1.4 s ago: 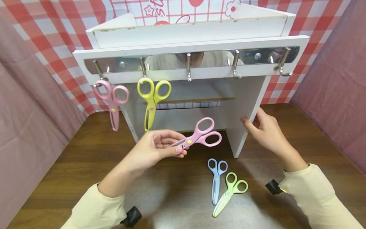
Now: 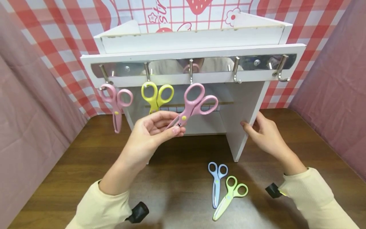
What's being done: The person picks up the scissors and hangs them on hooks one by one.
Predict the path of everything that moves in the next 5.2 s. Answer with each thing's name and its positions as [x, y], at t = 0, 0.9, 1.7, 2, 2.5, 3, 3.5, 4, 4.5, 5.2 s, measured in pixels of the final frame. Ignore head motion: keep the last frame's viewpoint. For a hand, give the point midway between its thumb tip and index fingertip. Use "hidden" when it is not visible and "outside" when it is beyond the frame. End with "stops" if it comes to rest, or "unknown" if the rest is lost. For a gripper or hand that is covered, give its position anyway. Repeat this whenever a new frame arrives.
blue scissors: [217, 183] [217, 183] [217, 183] [217, 182] [208, 181] [191, 181] [191, 180] [193, 182] stops
left hand: [184, 123] [191, 128] [217, 179] [222, 187] [209, 186] [190, 183] [190, 185] [187, 182] stops

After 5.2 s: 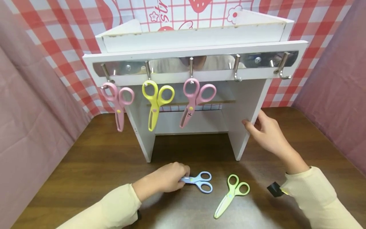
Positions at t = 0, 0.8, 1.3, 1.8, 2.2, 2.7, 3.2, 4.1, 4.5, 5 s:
blue scissors: [194, 181] [191, 181] [194, 189] [198, 182] [198, 176] [200, 170] [205, 160] [227, 139] [233, 129] [238, 112]
left hand: [187, 179] [187, 187] [190, 196] [197, 190] [198, 186] [201, 179] [206, 170] [223, 154] [228, 141] [234, 127]

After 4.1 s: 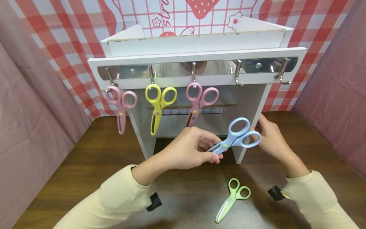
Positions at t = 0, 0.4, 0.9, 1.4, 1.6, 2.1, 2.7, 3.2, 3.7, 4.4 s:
blue scissors: [228, 142] [234, 132] [239, 115] [237, 108] [236, 105] [235, 106] [235, 110] [236, 111] [234, 108] [234, 108]
left hand: [225, 156] [229, 144] [236, 130] [236, 122] [236, 120] [235, 121] [235, 125] [236, 127] [231, 138] [232, 185]

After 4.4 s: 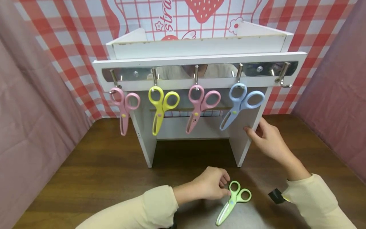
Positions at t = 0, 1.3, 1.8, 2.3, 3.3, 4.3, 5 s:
green scissors: [232, 202] [227, 195] [227, 195] [224, 193] [220, 200] [221, 190] [230, 181]
left hand: [233, 187] [222, 193] [223, 194] [218, 191] [219, 207] [219, 198] [226, 188]

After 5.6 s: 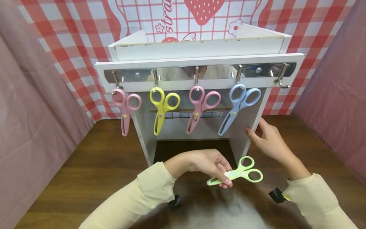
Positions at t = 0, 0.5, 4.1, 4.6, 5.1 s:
green scissors: [237, 173] [244, 167] [274, 109] stops
left hand: [234, 183] [242, 177] [260, 142] [247, 172] [224, 180]

